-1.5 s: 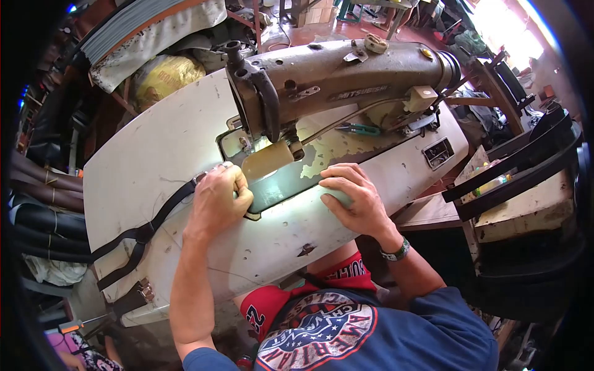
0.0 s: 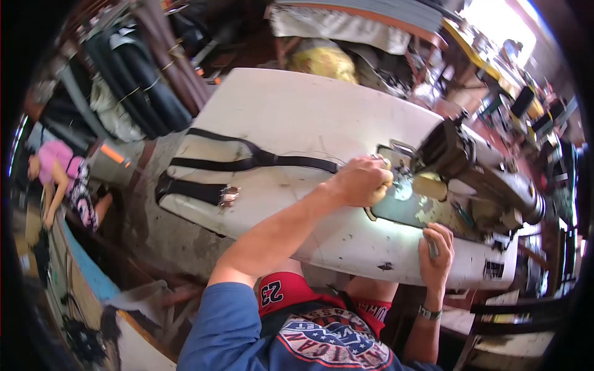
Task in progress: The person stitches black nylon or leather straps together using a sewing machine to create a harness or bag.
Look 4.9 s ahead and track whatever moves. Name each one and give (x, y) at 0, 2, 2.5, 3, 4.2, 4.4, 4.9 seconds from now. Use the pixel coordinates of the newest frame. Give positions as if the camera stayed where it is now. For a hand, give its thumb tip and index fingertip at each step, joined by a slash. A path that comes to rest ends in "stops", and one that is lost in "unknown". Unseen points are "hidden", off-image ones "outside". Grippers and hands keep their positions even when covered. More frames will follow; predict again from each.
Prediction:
black Y-shaped suspender strap with metal clips: hidden hidden hidden (62, 298) (342, 311) (368, 316) (399, 323)

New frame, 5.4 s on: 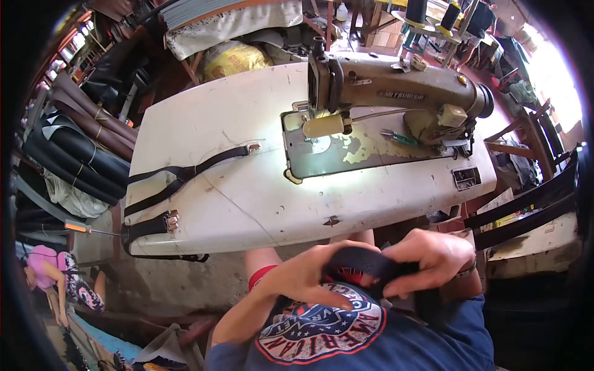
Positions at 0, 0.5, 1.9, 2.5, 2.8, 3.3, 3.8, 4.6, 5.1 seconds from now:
black Y-shaped suspender strap with metal clips: (371, 264) (366, 281) (244, 181) (243, 122) (258, 115) (255, 112) (259, 112) stops
left hand: (352, 307)/(370, 271) (254, 317)/(259, 298) (137, 181)/(135, 175) (311, 157)/(299, 138) (309, 150)/(305, 136) stops
right hand: (398, 297)/(378, 280) (476, 246)/(471, 225) (336, 162)/(339, 153) (334, 152)/(341, 149) (333, 145)/(337, 137) (466, 92)/(460, 82) (481, 85)/(475, 82) (483, 78)/(477, 76) (485, 78)/(481, 79)

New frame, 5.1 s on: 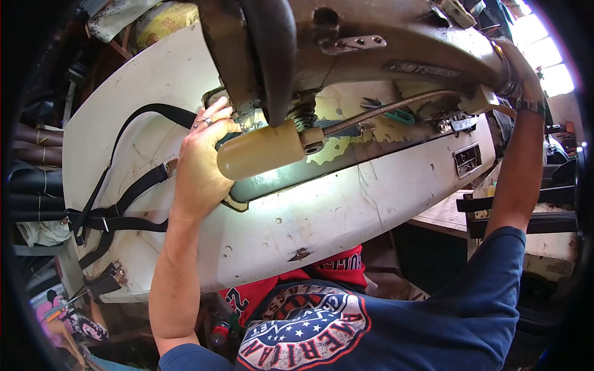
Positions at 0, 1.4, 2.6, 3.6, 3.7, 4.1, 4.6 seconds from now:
black Y-shaped suspender strap with metal clips: (167, 110) (153, 111) (149, 116) (143, 124) (145, 124) (148, 126) (148, 128)
left hand: (248, 151)/(240, 138) (245, 153)/(238, 134) (237, 145)/(230, 130) (237, 149)/(234, 133) (236, 147)/(233, 134) (230, 146)/(235, 128) (237, 146)/(235, 129)
right hand: (499, 43)/(491, 41) (301, 125)/(298, 118) (318, 119)/(315, 106) (489, 39)/(485, 41) (489, 38)/(484, 40) (485, 34)/(479, 35) (489, 39)/(482, 37)

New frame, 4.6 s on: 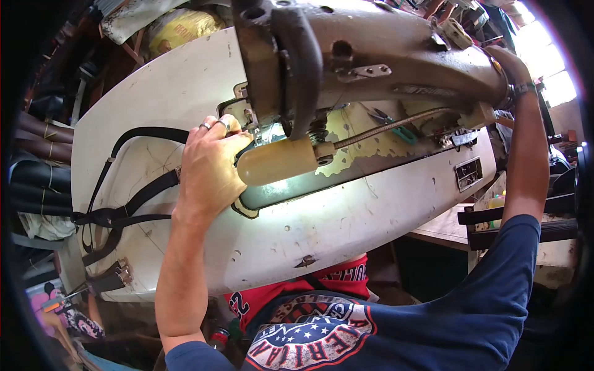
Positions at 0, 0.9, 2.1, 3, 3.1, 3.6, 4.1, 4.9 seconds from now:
black Y-shaped suspender strap with metal clips: (129, 207) (129, 207) (119, 226) (97, 253) (97, 255) (115, 234) (118, 218) (82, 252)
black Y-shaped suspender strap with metal clips: (162, 133) (128, 151) (103, 180) stops
green-handled thread snips: (397, 129) (397, 129) (326, 226) (160, 188) (157, 185) (349, 194) (394, 194) (394, 194)
left hand: (249, 156)/(248, 139) (231, 150)/(237, 135) (166, 196)/(154, 176) (78, 192)/(67, 194) (76, 193)/(66, 196) (167, 198)/(154, 180) (114, 242)/(106, 237) (72, 285)/(64, 270)
right hand: (491, 53)/(484, 52) (519, 108)/(518, 97) (330, 236)/(321, 214) (170, 188)/(172, 178) (168, 186)/(171, 177) (338, 193)/(346, 177) (241, 267)/(222, 247) (86, 250)/(91, 226)

